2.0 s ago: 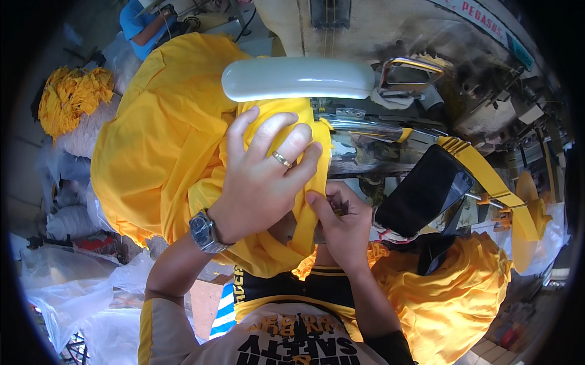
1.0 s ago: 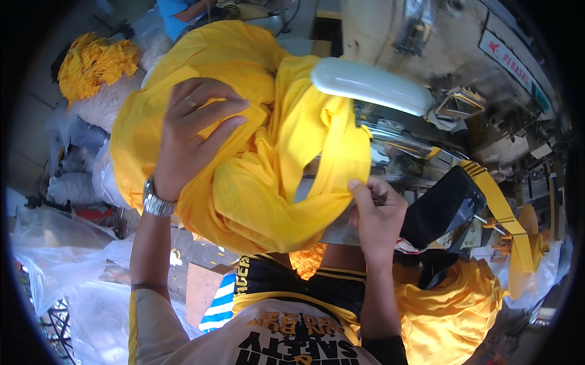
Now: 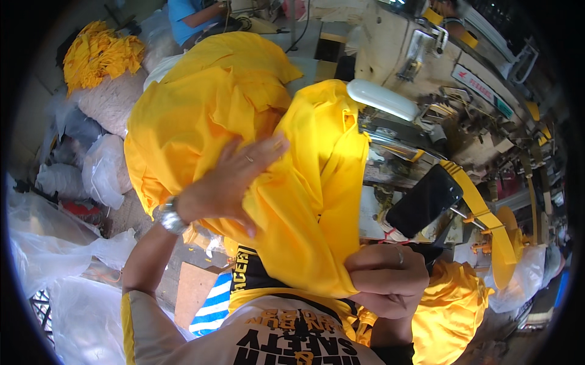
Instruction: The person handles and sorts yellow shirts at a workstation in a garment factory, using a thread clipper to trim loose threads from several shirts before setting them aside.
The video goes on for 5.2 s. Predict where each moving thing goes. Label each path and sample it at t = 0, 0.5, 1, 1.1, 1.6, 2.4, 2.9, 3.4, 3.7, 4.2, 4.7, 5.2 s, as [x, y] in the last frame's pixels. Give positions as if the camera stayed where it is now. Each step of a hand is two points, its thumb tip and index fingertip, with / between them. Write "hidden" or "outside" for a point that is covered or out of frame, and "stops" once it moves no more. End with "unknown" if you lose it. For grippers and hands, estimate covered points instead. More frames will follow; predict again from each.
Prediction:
yellow shirt with logo: [306, 196] [305, 179] [297, 184] [298, 185] [303, 174] [300, 167] [300, 150] [300, 144] [299, 145] [291, 142] [297, 137] [293, 126]
metal thread clipper: [374, 220] [372, 236] [367, 222] [365, 226] [372, 207] [374, 195] [370, 194] [371, 194] [370, 185] [371, 185] [358, 187] [382, 185]
left hand: [263, 217]/[293, 169] [246, 236]/[275, 230] [244, 210]/[257, 176] [242, 207]/[246, 180] [249, 200]/[243, 172] [259, 176]/[245, 153] [270, 154]/[270, 133] [271, 150]/[272, 133] [256, 159]/[251, 147] [236, 168]/[243, 154] [332, 173]/[346, 162] [336, 161]/[349, 153]
right hand: [336, 287]/[338, 281] [352, 230]/[356, 223] [345, 211]/[343, 219] [340, 219]/[341, 224] [347, 198]/[347, 204] [349, 191]/[347, 196] [349, 187]/[348, 190] [349, 186]/[345, 192] [350, 179]/[345, 183] [349, 177]/[349, 176] [341, 177]/[344, 184] [354, 180]/[367, 179]

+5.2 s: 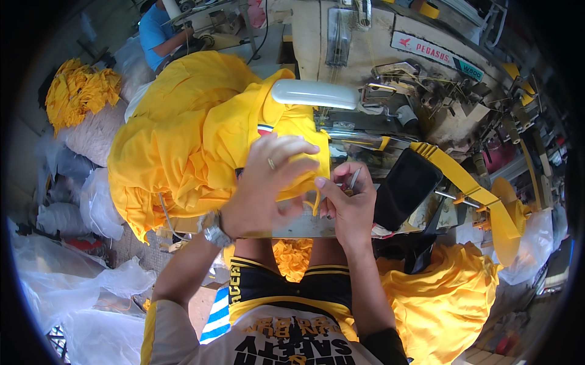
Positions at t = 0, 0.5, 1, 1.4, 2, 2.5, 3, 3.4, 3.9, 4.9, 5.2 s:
yellow shirt with logo: [251, 137] [237, 132] [250, 139] [249, 138] [232, 131] [231, 144] [208, 176] [201, 217] [210, 168] [193, 162] [148, 267]
metal thread clipper: [352, 181] [324, 207] [359, 177] [352, 198] [329, 186] [322, 194] hidden hidden hidden [298, 152] hidden
left hand: [299, 163]/[309, 154] [299, 150]/[299, 145] [307, 188]/[320, 172] [305, 184]/[317, 174] [303, 144]/[318, 135] [293, 142]/[293, 119] [288, 175]/[286, 176] [341, 319]/[355, 305] [117, 161]/[116, 157] [143, 191]/[145, 182] [22, 165]/[20, 162]
right hand: [321, 180]/[336, 176] [317, 202]/[325, 204] [330, 172]/[337, 176] [331, 186]/[333, 177] [320, 184]/[323, 143] [310, 199]/[321, 148] [320, 148]/[333, 146] [306, 212]/[304, 206] [295, 245]/[293, 227] [279, 157]/[279, 150] [414, 271]/[414, 264]

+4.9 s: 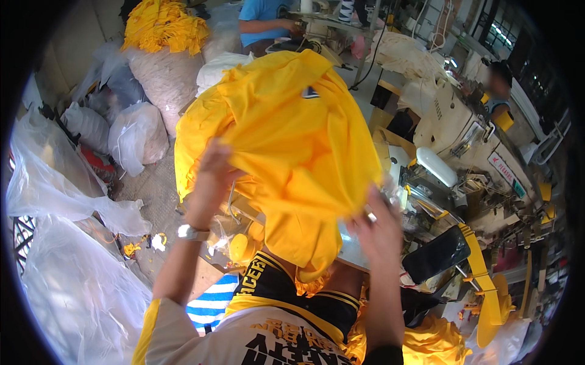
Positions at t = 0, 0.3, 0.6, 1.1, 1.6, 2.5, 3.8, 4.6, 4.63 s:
yellow shirt with logo: [292, 155] [227, 234] [294, 171] [326, 198] [319, 278] [359, 293] [328, 210] [340, 181] [339, 179]
metal thread clipper: [388, 193] hidden hidden hidden hidden [492, 280] [401, 238] [398, 243] [398, 243]
left hand: [218, 151]/[222, 144] [90, 47]/[89, 43] [372, 42]/[373, 39] [392, 168]/[402, 167] [166, 172]/[167, 170] [274, 306]/[275, 303] [402, 183]/[401, 180] [376, 193]/[398, 183] [376, 189]/[398, 180]
right hand: [374, 191]/[373, 185] [416, 322]/[417, 317] [384, 349]/[388, 348] [350, 223]/[360, 207] [479, 286]/[483, 282] [487, 279]/[492, 271] [385, 231]/[379, 241] [390, 233]/[383, 246] [391, 232]/[383, 244]

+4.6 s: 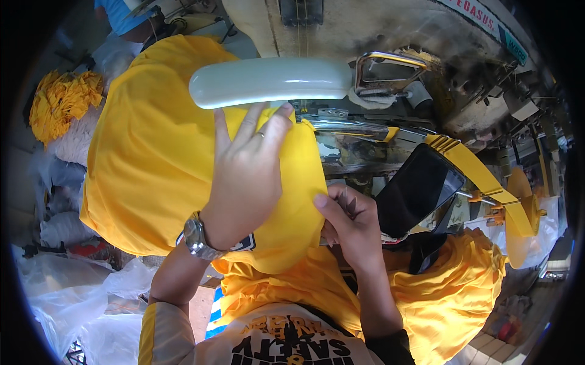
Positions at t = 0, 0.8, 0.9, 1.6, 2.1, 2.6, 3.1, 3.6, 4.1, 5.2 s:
yellow shirt with logo: [201, 173] [230, 190] [223, 187] [225, 155] [260, 182] [256, 205] [238, 187] [234, 182] [231, 174] [193, 166]
metal thread clipper: [339, 201] [350, 196] [349, 194] [344, 185] [337, 189] [348, 184] [348, 187] [345, 193] [346, 197] [345, 189]
left hand: [263, 150]/[290, 118] [177, 220]/[176, 212] [154, 196]/[156, 187] [130, 75]/[134, 62] [274, 225]/[239, 202] [246, 197]/[239, 189] [247, 103]/[231, 89] [189, 231]/[186, 219] [195, 216]/[183, 204] [280, 193]/[295, 180]
right hand: [319, 193]/[319, 212] [319, 190]/[323, 197] [318, 190]/[322, 196] [310, 185]/[319, 186] [303, 186]/[310, 192] [312, 181]/[315, 187] [312, 176]/[315, 179] [310, 191]/[315, 194] [310, 191]/[313, 195] [310, 179]/[328, 162]

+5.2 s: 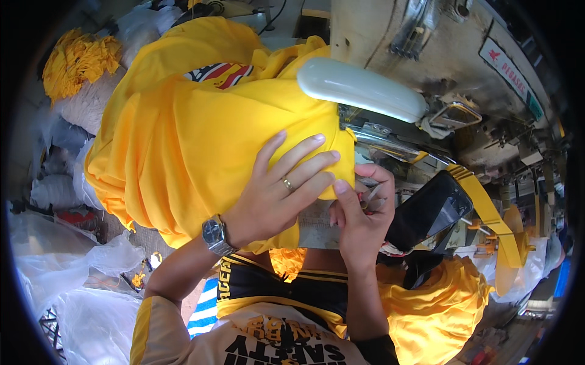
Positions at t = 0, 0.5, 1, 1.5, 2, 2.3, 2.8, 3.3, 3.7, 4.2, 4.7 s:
yellow shirt with logo: [224, 151] [207, 139] [196, 149] [180, 174] [210, 198] [222, 216] [245, 199] [318, 71] [188, 186] [174, 179] [220, 191]
metal thread clipper: [369, 198] [357, 187] [340, 235] [337, 121] [306, 226] hidden hidden hidden hidden [226, 173] hidden
left hand: [306, 192]/[326, 182] [317, 143]/[326, 141] [293, 112]/[308, 101] [286, 192]/[287, 184] [259, 161]/[266, 157] [247, 148]/[257, 145] outside [210, 274]/[212, 269] [172, 226]/[168, 216] [137, 111]/[146, 98] [266, 77]/[273, 78]
right hand: [339, 184]/[357, 170] [339, 168]/[347, 147] [315, 228]/[326, 202] [331, 139]/[346, 138] [293, 223]/[306, 214] [311, 304]/[305, 291] [482, 314]/[492, 301] [170, 145]/[163, 129] [264, 255]/[265, 236] [207, 184]/[220, 170] [295, 246]/[305, 251]

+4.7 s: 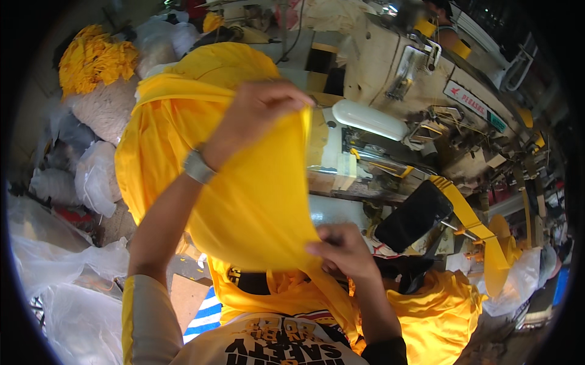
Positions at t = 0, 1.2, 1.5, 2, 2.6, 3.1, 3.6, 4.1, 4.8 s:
yellow shirt with logo: [251, 192] [279, 190] [274, 185] [267, 183] [274, 185] [281, 180] [275, 193] [260, 170] [287, 199]
metal thread clipper: hidden [368, 242] [369, 225] [365, 217] [369, 210] [363, 218] [375, 197] [357, 196] [372, 207]
left hand: [298, 104]/[302, 105] [241, 234]/[241, 226] [204, 201]/[204, 195] [226, 233]/[233, 227] [201, 176]/[201, 169] [197, 210]/[199, 188] [280, 125]/[279, 108] [310, 182]/[331, 162] [258, 241]/[246, 238]
right hand: [308, 244]/[316, 250] [347, 235]/[347, 246] [346, 218]/[344, 230] [341, 211]/[342, 221] [343, 204]/[344, 209] [340, 212]/[339, 214] [351, 191]/[346, 196] [339, 193]/[358, 169] [343, 199]/[345, 206]

